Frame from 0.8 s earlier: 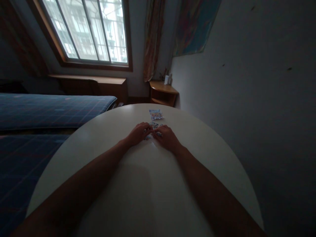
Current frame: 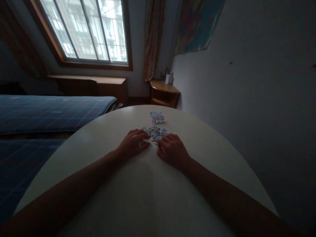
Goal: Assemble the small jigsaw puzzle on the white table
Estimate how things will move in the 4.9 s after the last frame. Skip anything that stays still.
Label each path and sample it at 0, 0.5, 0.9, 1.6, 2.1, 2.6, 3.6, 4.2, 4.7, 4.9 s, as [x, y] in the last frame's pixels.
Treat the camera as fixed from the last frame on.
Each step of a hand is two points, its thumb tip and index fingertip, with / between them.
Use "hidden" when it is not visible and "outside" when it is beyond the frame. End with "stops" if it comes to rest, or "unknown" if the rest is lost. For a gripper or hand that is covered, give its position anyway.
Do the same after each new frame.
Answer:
left hand: [148, 143]/[150, 140] [151, 148]/[153, 148] [148, 152]/[155, 151] [155, 159]/[152, 151] [154, 160]/[156, 157] [154, 157]/[154, 156] [148, 144]/[150, 137] [151, 148]/[158, 144] [152, 152]/[156, 146] [153, 151]/[155, 147]
right hand: [159, 148]/[158, 147] [161, 158]/[158, 157] [157, 161]/[157, 161] [164, 157]/[159, 156] [166, 158]/[162, 156] [165, 158]/[164, 157] [170, 144]/[167, 142] [165, 149]/[159, 137] [167, 147]/[162, 143] [167, 148]/[161, 143]

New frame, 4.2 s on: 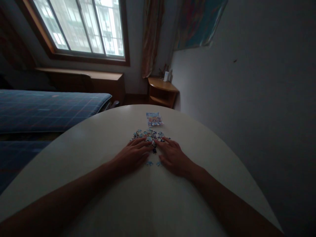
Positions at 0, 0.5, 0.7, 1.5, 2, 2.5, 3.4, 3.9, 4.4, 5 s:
light blue jigsaw piece: hidden hidden hidden [162, 154] [155, 153] [151, 160] [153, 161] stops
left hand: [146, 154]/[154, 149] [147, 159]/[152, 151] [148, 157]/[151, 153] [149, 156]/[151, 156] [152, 154]/[154, 153] [143, 153]/[148, 153] [149, 158]/[151, 160] [149, 160]/[151, 162] [151, 161]/[150, 163] [153, 165]/[152, 163]
right hand: [161, 155]/[155, 141] [163, 153]/[158, 149] [163, 154]/[158, 148] [163, 157]/[162, 153] [157, 154]/[158, 153] [155, 167]/[152, 166] [158, 165]/[154, 165] [159, 166]/[154, 165] [161, 167]/[155, 166] [161, 169]/[155, 166]

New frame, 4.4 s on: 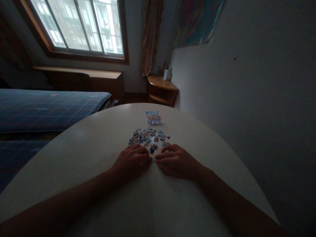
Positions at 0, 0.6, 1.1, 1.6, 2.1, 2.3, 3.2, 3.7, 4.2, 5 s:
left hand: [150, 159]/[150, 162] [153, 164]/[152, 162] [142, 145]/[146, 138] [144, 148]/[147, 147] [145, 151]/[152, 142] [145, 149]/[151, 142] [144, 154]/[155, 150] [151, 162]/[151, 163] stops
right hand: [160, 166]/[155, 165] [160, 168]/[155, 164] [158, 170]/[153, 164] [157, 171]/[153, 165] [157, 171]/[152, 164] [157, 171]/[151, 163] [158, 157]/[155, 151] [159, 157]/[159, 153] [161, 160]/[159, 157] [159, 163]/[156, 161]

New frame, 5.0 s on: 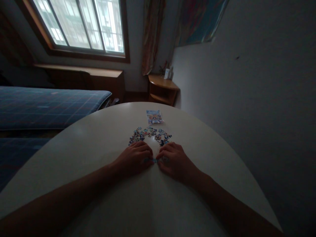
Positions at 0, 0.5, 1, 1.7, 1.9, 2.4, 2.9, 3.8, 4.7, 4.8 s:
left hand: [152, 161]/[152, 160] [150, 158]/[153, 156] [142, 146]/[145, 138] [135, 128]/[136, 125] [138, 128]/[137, 126] [141, 127]/[139, 125] [142, 128]/[140, 126] [149, 126]/[147, 124] [149, 144]/[152, 142] [150, 145]/[153, 142]
right hand: [160, 163]/[157, 160] [158, 164]/[156, 164] [166, 160]/[160, 160] [166, 152]/[160, 150] [166, 152]/[160, 150] [166, 153]/[160, 151] [166, 154]/[160, 152] [165, 154]/[159, 152] [165, 140]/[163, 133] [162, 140]/[161, 132]

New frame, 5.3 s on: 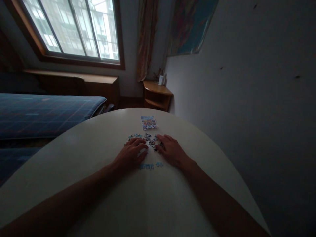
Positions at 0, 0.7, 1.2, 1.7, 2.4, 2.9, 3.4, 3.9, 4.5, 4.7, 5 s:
left hand: [146, 152]/[148, 149] [146, 153]/[148, 151] [148, 162]/[151, 155] [148, 166]/[155, 155] [130, 140]/[126, 132] [136, 146]/[133, 133] [137, 150]/[137, 148] [137, 142]/[136, 143] [131, 137]/[132, 135] stops
right hand: [156, 146]/[157, 136] [168, 140]/[165, 135] [171, 141]/[167, 138] [163, 149]/[161, 144] [165, 147]/[161, 145] [165, 147]/[162, 144] [165, 147]/[162, 144] [166, 147]/[162, 144] [165, 147]/[162, 144] [163, 147]/[160, 144] [151, 155]/[144, 149]

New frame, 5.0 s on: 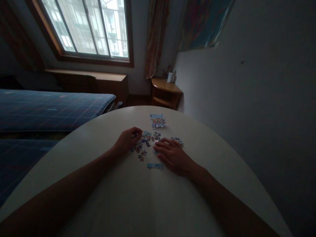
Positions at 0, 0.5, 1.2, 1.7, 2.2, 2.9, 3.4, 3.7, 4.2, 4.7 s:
left hand: [141, 135]/[141, 133] [136, 131]/[136, 129] [142, 135]/[143, 135] [140, 133]/[140, 135] [130, 130]/[135, 127] [134, 131]/[137, 129] [134, 131]/[137, 129] [146, 138]/[147, 137] [153, 155]/[155, 153] [154, 155]/[155, 153]
right hand: [160, 155]/[153, 148] [166, 150]/[163, 149] [165, 151]/[163, 150] [162, 146]/[160, 145] [150, 134]/[151, 132] [150, 136]/[150, 136] [149, 134]/[148, 132] [164, 138]/[163, 138] [178, 164]/[176, 164] [175, 164]/[169, 154]

